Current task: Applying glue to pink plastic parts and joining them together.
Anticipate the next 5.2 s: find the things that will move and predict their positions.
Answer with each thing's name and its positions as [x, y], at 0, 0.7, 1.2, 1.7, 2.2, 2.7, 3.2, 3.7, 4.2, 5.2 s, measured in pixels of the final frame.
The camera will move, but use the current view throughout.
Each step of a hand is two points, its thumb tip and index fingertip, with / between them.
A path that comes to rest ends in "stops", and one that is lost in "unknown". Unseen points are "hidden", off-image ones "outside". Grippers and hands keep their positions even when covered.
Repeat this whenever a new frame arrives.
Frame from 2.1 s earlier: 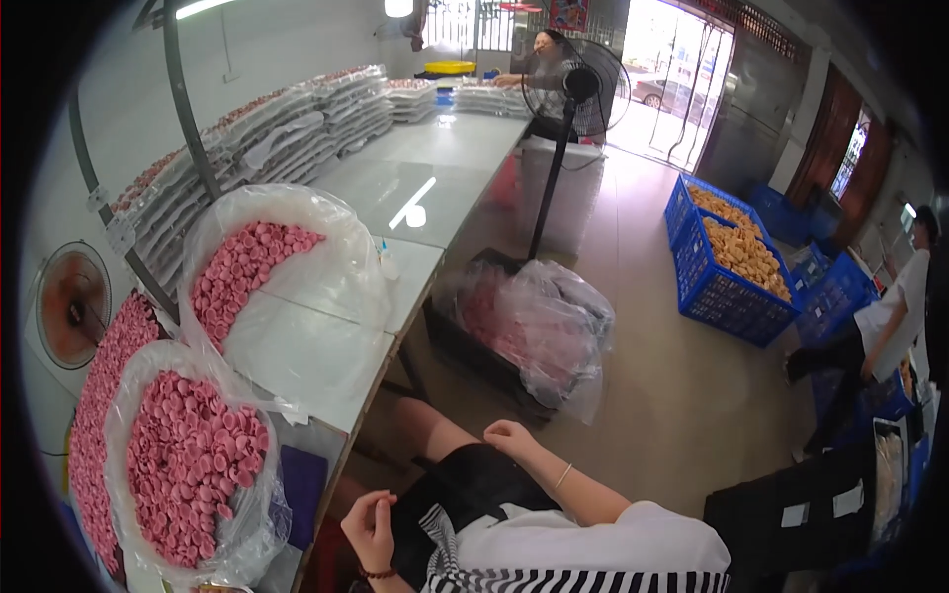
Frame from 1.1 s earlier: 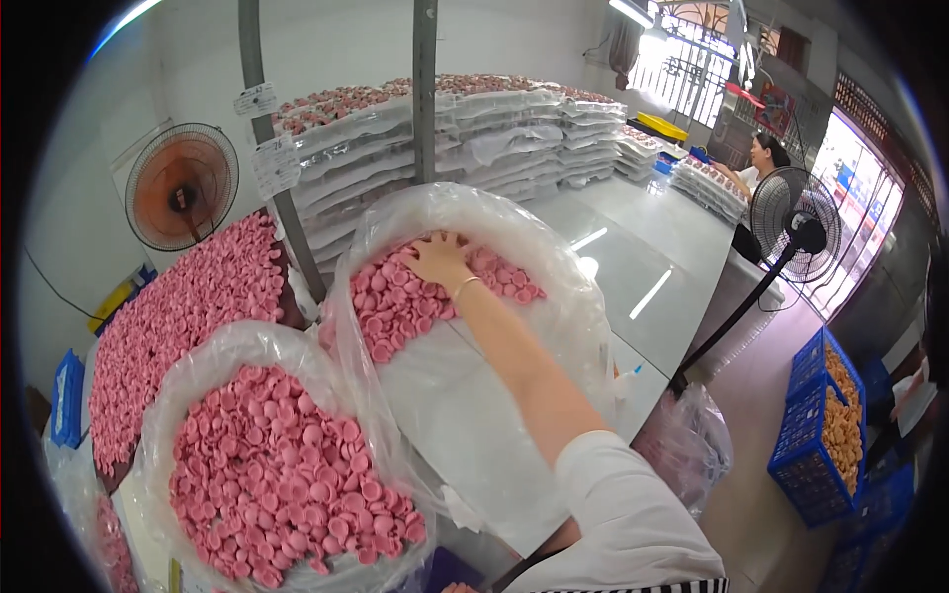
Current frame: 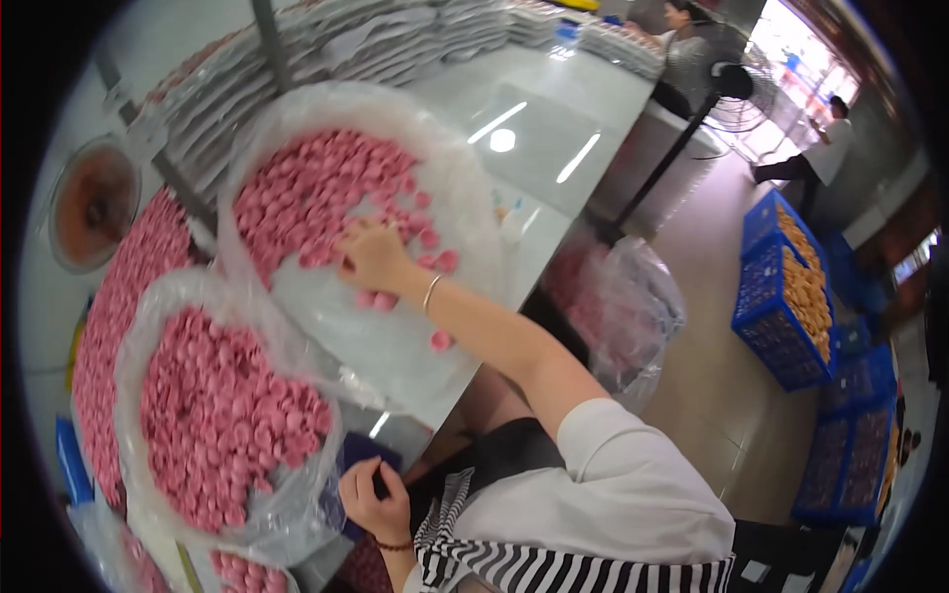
left hand: [381, 467]/[375, 463] [460, 401]/[414, 360] [404, 463]/[397, 447] [406, 459]/[404, 456] [405, 463]/[401, 456] [392, 457]/[392, 451] [395, 456]/[395, 452] unknown
right hand: [344, 275]/[347, 255] [375, 283]/[361, 250] [331, 200]/[333, 192] [333, 207]/[331, 189] [289, 259]/[282, 242] [274, 292]/[256, 276] [287, 254]/[286, 225] [301, 296]/[297, 282] [268, 310]/[263, 289] [264, 281]/[268, 270]

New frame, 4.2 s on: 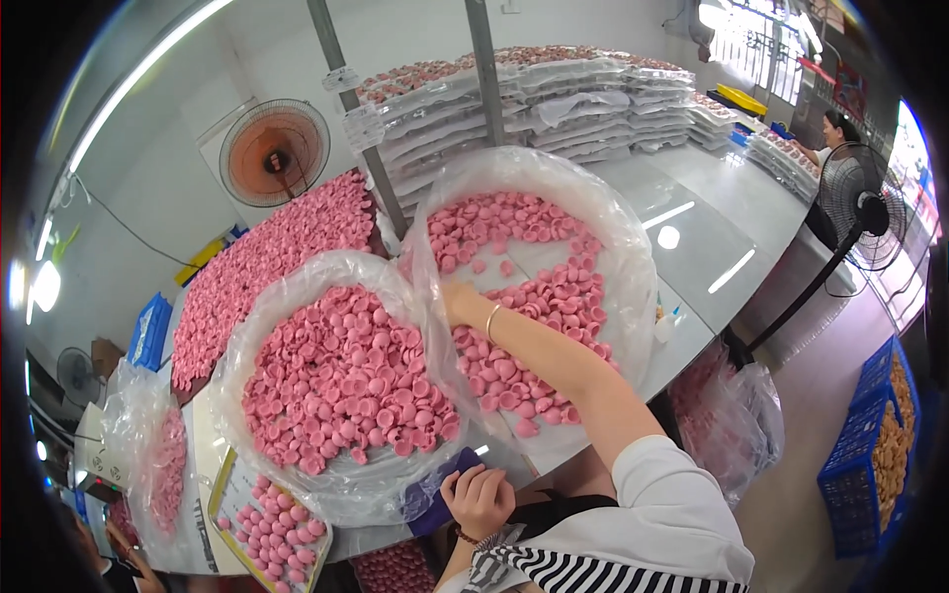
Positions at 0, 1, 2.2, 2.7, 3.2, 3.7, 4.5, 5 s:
left hand: [499, 479]/[502, 474] [500, 482]/[502, 478] [510, 481]/[512, 477] [506, 481]/[508, 477] [508, 483]/[510, 479] [507, 483]/[511, 478] [434, 450]/[421, 420] [451, 233]/[418, 204]
right hand: [435, 312]/[436, 292] [439, 286]/[445, 278] [574, 253]/[578, 249] [550, 313]/[544, 297] [564, 259]/[562, 249] [545, 307]/[532, 296] [607, 394]/[598, 377] [687, 421]/[684, 413]

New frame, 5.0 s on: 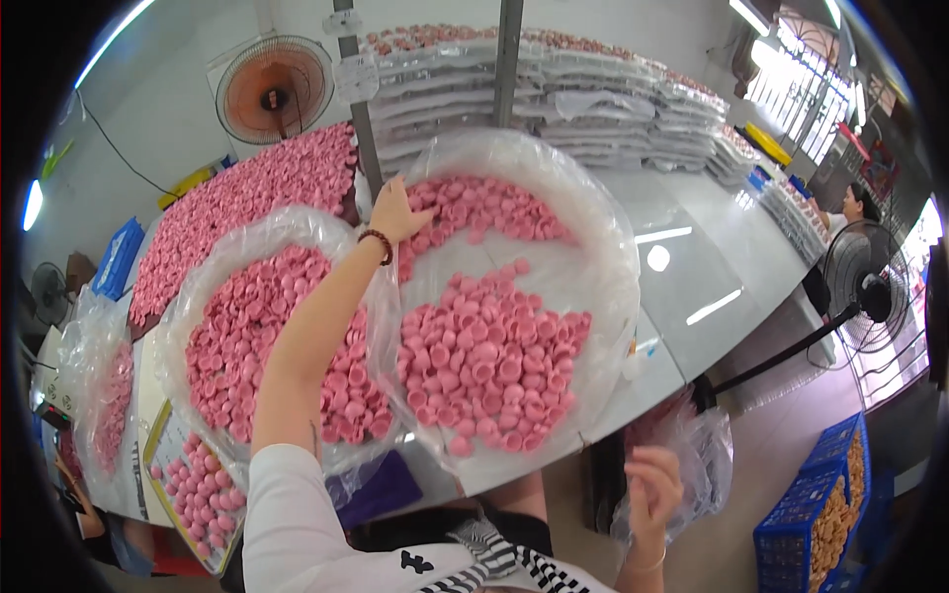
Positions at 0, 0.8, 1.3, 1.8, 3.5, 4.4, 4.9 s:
clear plastic bag of pink shells: [501, 304] [501, 286] [524, 298] [491, 266] [499, 329] [497, 317] [491, 317]
left hand: [427, 213]/[399, 175] [471, 141]/[458, 135] [477, 159]/[468, 154] [373, 165]/[367, 158] [495, 240]/[494, 208] [456, 189]/[446, 164] [391, 238]/[408, 222]
right hand: [633, 478]/[631, 469] [637, 406]/[639, 382] [608, 201]/[614, 170] [631, 158]/[634, 130] [561, 217]/[530, 220] [531, 177]/[536, 169] [571, 223]/[574, 216]

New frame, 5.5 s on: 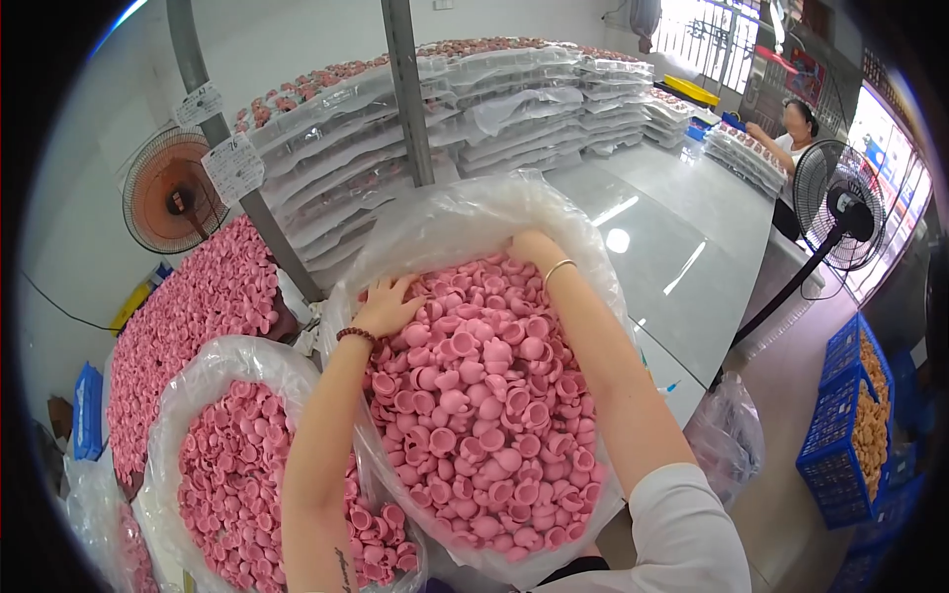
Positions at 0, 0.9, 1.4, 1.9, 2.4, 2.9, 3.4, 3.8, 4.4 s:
white glue bottle with blue nozzle: [651, 395] [651, 395] [651, 395] [651, 395] [651, 395] [664, 385] [677, 376] [483, 589] [439, 534]
clear plastic bag of pink shells: [477, 378] [476, 396] [483, 402] stops
left hand: [422, 298]/[419, 282] [449, 289]/[448, 277] [457, 360]/[456, 327] [458, 385]/[458, 354] [466, 373]/[442, 340] [445, 410]/[425, 366] unknown
right hand: [507, 255]/[512, 252] [490, 269]/[483, 262] [477, 377]/[468, 335] [493, 378]/[497, 342] [485, 403]/[493, 359] [596, 409]/[600, 380] [660, 385]/[665, 368] outside/[469, 589] [440, 552]/[436, 526]

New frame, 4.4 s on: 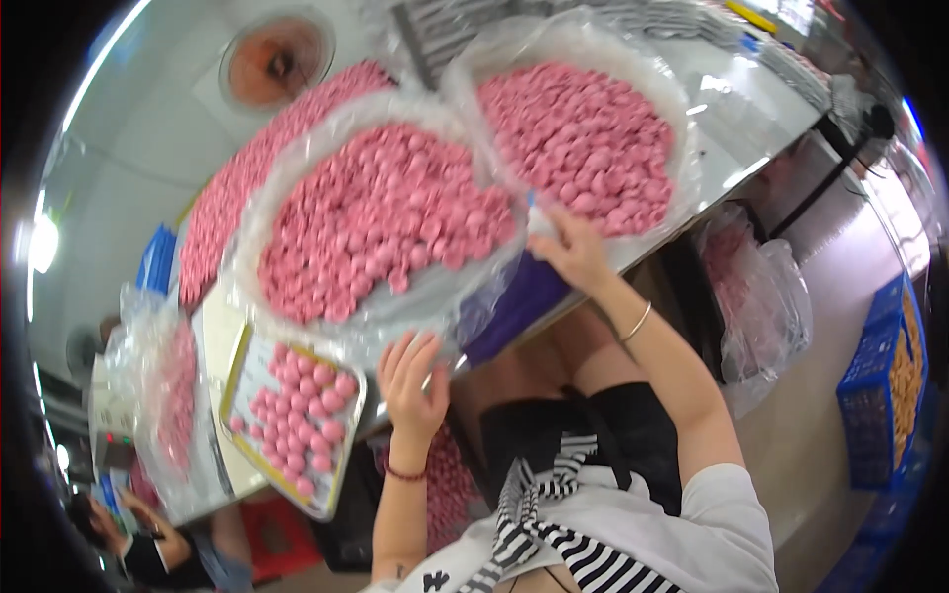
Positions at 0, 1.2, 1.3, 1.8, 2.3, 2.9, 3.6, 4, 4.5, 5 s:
white glue bottle with blue nozzle: [540, 222] [674, 139] [654, 128] [633, 154] [550, 254] [555, 249] [553, 250] [554, 248] [600, 215] [610, 271]
pink plastic half shell with rim: hidden hidden hidden hidden hidden hidden hidden hidden [514, 328] [563, 318]
left hand: [436, 363]/[438, 344] [676, 426]/[683, 420] [670, 410]/[683, 390] [467, 312]/[469, 289] [424, 285]/[416, 265] [435, 286]/[437, 261] [437, 282]/[433, 261] [428, 286]/[425, 259] [516, 351]/[488, 307] [567, 343]/[541, 304]
right hand: [539, 237]/[539, 208] [666, 145]/[651, 135] [650, 127]/[635, 121] [623, 175]/[608, 167] [538, 282]/[528, 267] [539, 284]/[530, 264] [537, 290]/[531, 269] [534, 287]/[527, 266] [593, 264]/[557, 255] [639, 310]/[596, 282]

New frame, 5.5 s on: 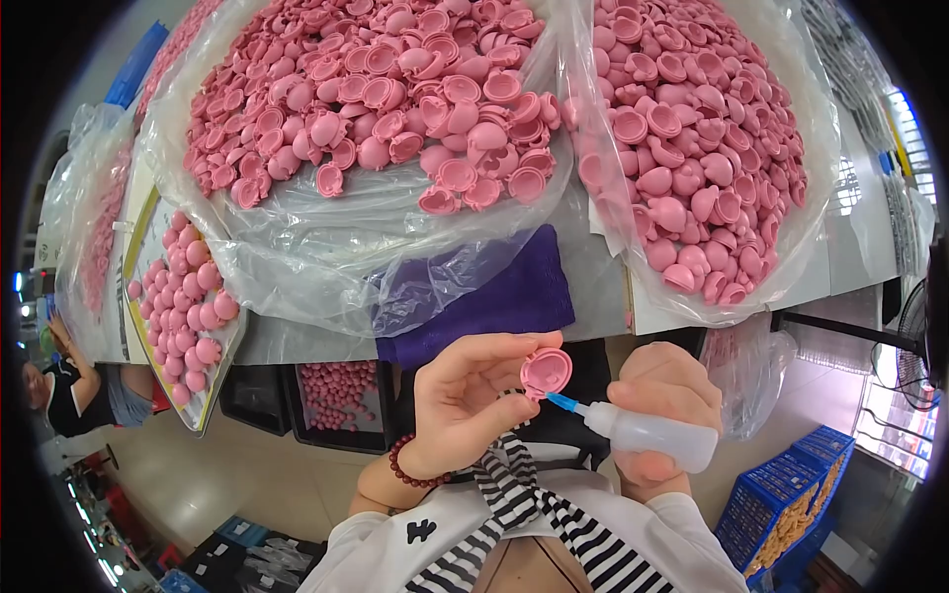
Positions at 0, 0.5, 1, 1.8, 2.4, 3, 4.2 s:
white glue bottle with blue nozzle: [652, 434] [652, 426] [654, 415] [812, 243] [819, 249] [828, 255] [828, 255]
pink plastic half shell with rim: [546, 372] [543, 371] [537, 369] [466, 369] [443, 400] [452, 355] [518, 375]
pink plastic domed half shell: hidden hidden hidden hidden [752, 236] [506, 308] [527, 366]
left hand: [530, 409]/[527, 340] [533, 411]/[526, 344] [535, 403]/[525, 348] [437, 373]/[459, 306] [428, 385]/[425, 363] [458, 390]/[429, 333] [535, 402]/[520, 333]
right hand: [620, 488]/[610, 384] [619, 480]/[611, 374] [627, 468]/[614, 360] [807, 248]/[819, 250] [751, 252]/[759, 230] [526, 330]/[517, 290] [536, 403]/[533, 292]

